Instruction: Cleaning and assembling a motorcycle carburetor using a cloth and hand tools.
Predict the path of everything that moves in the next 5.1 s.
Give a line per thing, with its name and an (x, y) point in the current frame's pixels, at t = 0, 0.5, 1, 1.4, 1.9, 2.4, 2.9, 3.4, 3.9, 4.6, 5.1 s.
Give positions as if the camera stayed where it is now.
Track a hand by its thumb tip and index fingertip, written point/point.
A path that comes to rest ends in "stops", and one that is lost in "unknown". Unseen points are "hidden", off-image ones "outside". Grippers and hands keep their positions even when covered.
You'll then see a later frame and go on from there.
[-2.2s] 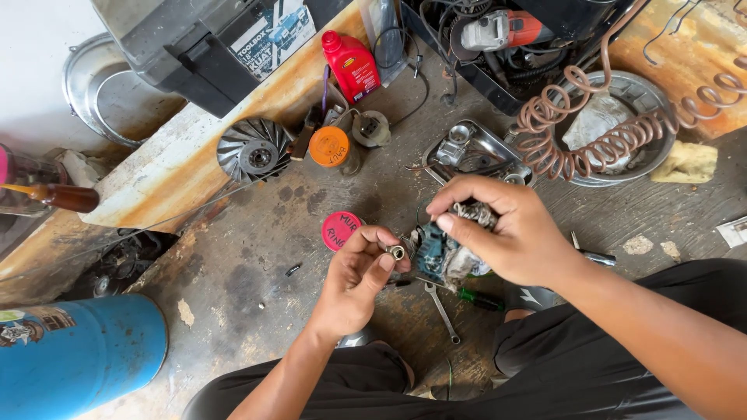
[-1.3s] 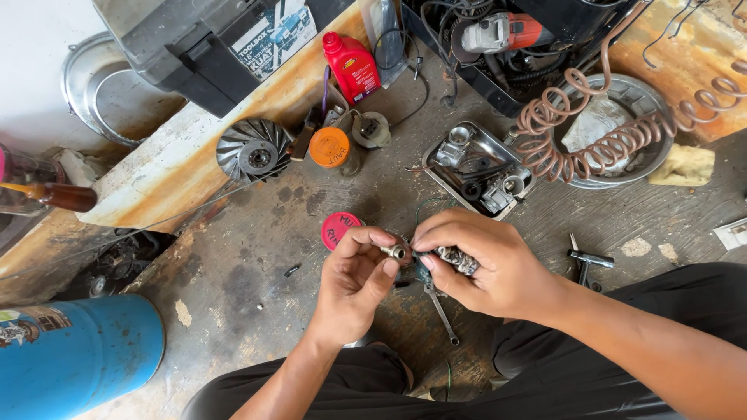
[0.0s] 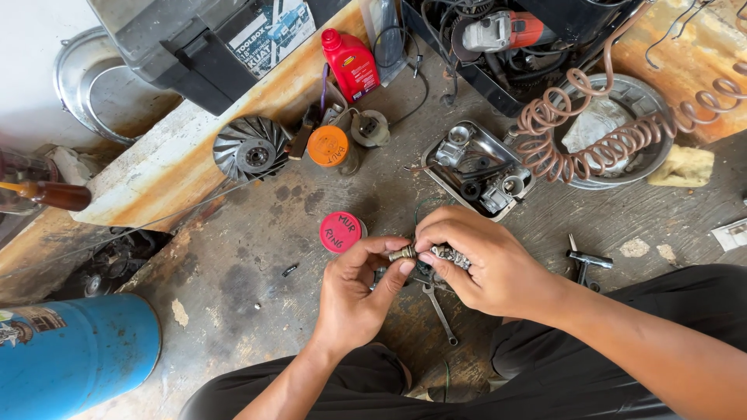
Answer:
small brass carburetor jet tube: (403, 253) (400, 252) (404, 262) (403, 255) (406, 247) (409, 259) (409, 252) (413, 263) (415, 264) (412, 261) (411, 259)
dirty teal and white rag: (446, 258) (443, 261) (447, 272) (437, 265) (442, 278) (460, 217) (451, 252) (452, 240) (447, 273) (443, 267) (442, 280)
left hand: (408, 271)/(405, 246) (402, 264)/(400, 251) (408, 273)/(403, 258) (397, 256)/(397, 271) (403, 259)/(405, 240) (402, 265)/(402, 269) (405, 262)/(404, 250) (408, 272)/(404, 266) (405, 267)/(405, 262) (402, 270)/(403, 264) (397, 275)/(412, 248)
right hand: (427, 262)/(422, 250) (427, 265)/(420, 250) (434, 270)/(429, 254) (429, 269)/(419, 249) (428, 255)/(422, 240) (441, 263)/(442, 260) (438, 259)/(443, 250) (447, 259)/(430, 257) (434, 266)/(440, 257) (429, 267)/(438, 257) (427, 265)/(429, 253)

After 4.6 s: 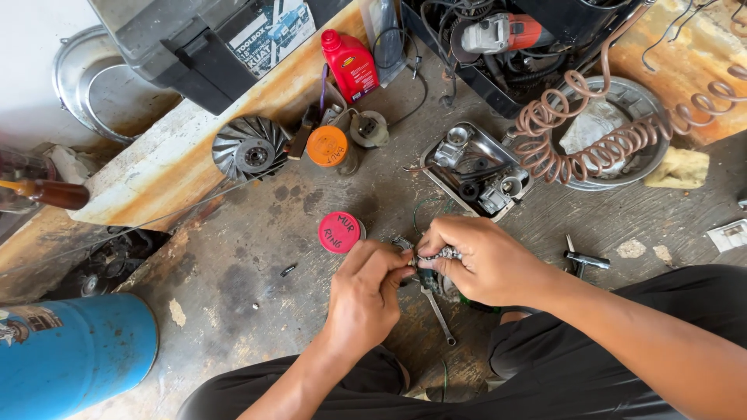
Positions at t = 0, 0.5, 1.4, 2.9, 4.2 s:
left hand: (403, 269)/(404, 263) (397, 274)/(413, 247) (414, 259)/(405, 245) (402, 267)/(407, 244) (414, 270)/(404, 253)
right hand: (429, 266)/(438, 256) (427, 264)/(429, 252) (427, 252)/(411, 245) (435, 271)/(431, 255) (432, 264)/(426, 248)

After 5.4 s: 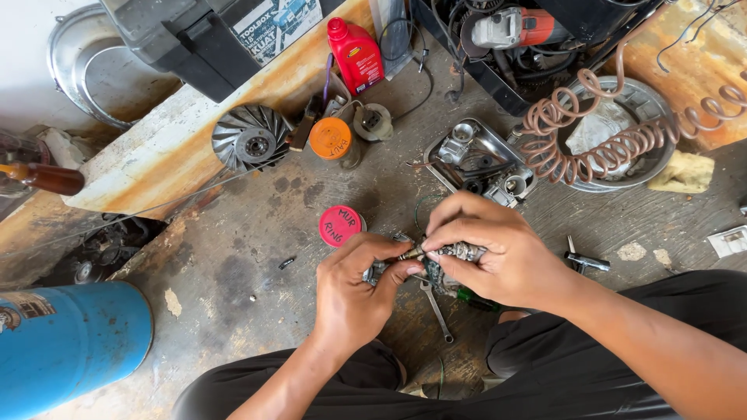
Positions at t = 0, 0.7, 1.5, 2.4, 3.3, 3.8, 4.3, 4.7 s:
small brass carburetor jet tube: (412, 253) (407, 251) (410, 255) (407, 258) (425, 265) (412, 263) stops
dirty teal and white rag: (453, 259) (450, 274) (451, 263) (455, 258) (456, 290) (460, 262) stops
left hand: (417, 265)/(407, 252) (413, 255)/(406, 243) (410, 267)/(403, 255) (411, 272)/(405, 251) (420, 273)/(421, 274) (415, 273)/(412, 254) stops
right hand: (444, 264)/(430, 250) (436, 257)/(429, 247) (434, 269)/(432, 252) (435, 268)/(427, 247) (445, 276)/(437, 273) (435, 274)/(430, 251) stops

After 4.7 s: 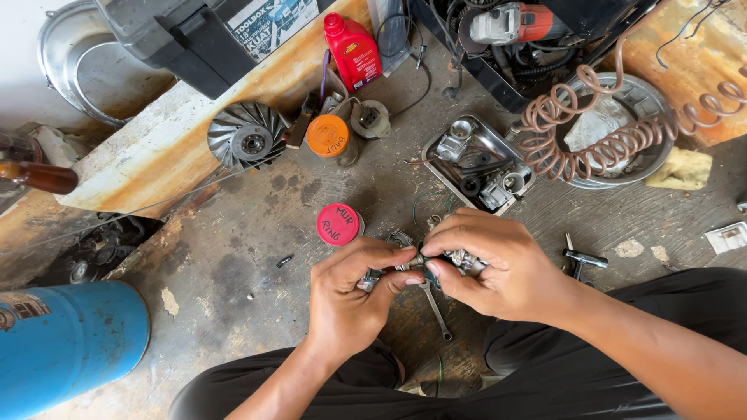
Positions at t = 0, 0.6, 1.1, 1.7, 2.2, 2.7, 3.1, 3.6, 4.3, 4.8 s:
small brass carburetor jet tube: (409, 265) (408, 264) (407, 262) (405, 259) (411, 267) (424, 260) (427, 251) (414, 257) (417, 265) (428, 270)
dirty teal and white rag: (455, 264) (456, 293) (451, 263) (455, 267) (452, 268) (458, 276) (462, 261) (458, 260) (463, 257) (464, 288)
left hand: (414, 276)/(410, 256) (412, 274)/(420, 276) (411, 275)/(407, 256) (409, 273)/(405, 253) (418, 280)/(412, 266) (413, 276)/(421, 275) (419, 271)/(430, 260) (414, 270)/(412, 254) (404, 270)/(405, 267) (422, 274)/(414, 284)
right hand: (434, 270)/(428, 255) (440, 275)/(435, 267) (434, 272)/(430, 254) (427, 275)/(430, 254) (438, 272)/(428, 261) (442, 275)/(443, 256) (444, 259)/(433, 231) (442, 260)/(433, 244) (443, 270)/(438, 260) (443, 280)/(436, 271)

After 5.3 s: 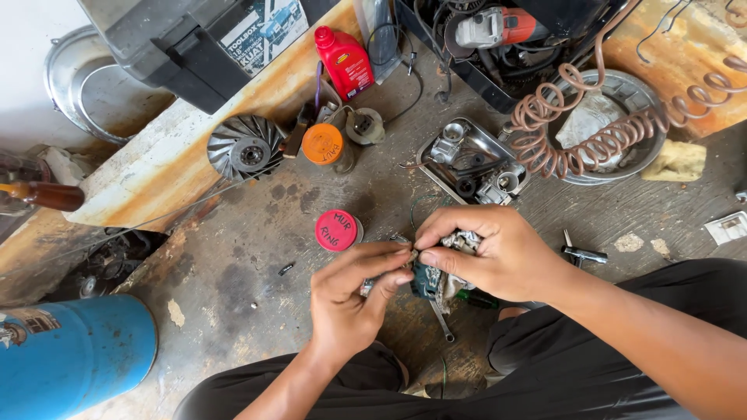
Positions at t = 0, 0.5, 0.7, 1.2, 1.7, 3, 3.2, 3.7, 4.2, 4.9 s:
small brass carburetor jet tube: (413, 253) (393, 264) (388, 268) (331, 274) (253, 244) (328, 223) (331, 226) (329, 228) (328, 234) (328, 234)
dirty teal and white rag: (446, 266) (439, 275) (440, 292) (446, 252) (397, 208) (365, 192) stops
silver carburetor body: (360, 276) (360, 276) (360, 276) (360, 276) (360, 276) (360, 276) (360, 276) (353, 267) (357, 266) (319, 353)
left hand: (410, 278)/(408, 259) (396, 266)/(395, 262) (394, 265)/(394, 270) (365, 256)/(371, 238) (312, 220)/(313, 206) (336, 227)/(334, 220) (338, 227)/(334, 222) (343, 231)/(335, 219) (318, 251)/(309, 241) (321, 244)/(353, 244)
right hand: (432, 263)/(426, 252) (428, 266)/(425, 258) (423, 265)/(421, 260) (441, 216)/(441, 210) (391, 148)/(384, 134) (391, 203)/(387, 198) (390, 214)/(385, 207) (386, 267)/(387, 253) (385, 269)/(389, 256) (394, 270)/(388, 252)

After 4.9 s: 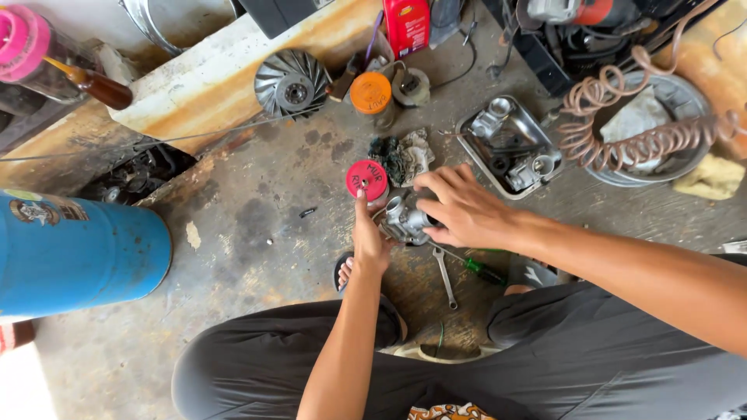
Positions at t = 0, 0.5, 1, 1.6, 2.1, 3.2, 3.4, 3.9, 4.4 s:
silver carburetor body: (405, 219) (444, 193) (444, 185) (453, 187) (448, 188) (321, 159) (329, 155) (390, 144) (438, 168)
left hand: (360, 190)/(387, 200) (428, 227)/(428, 172) (435, 240)/(439, 171) (432, 237)/(448, 172) (427, 238)/(447, 173) (317, 166)/(327, 153) (319, 161)/(334, 148) (350, 148)/(376, 138) (394, 150)/(422, 144)
right hand: (428, 225)/(427, 206) (464, 231)/(450, 190) (456, 219)/(452, 218) (469, 238)/(467, 216) (469, 242)/(464, 221) (384, 173)/(386, 173) (422, 176)/(427, 181) (512, 123)/(507, 123) (561, 136)/(553, 117)

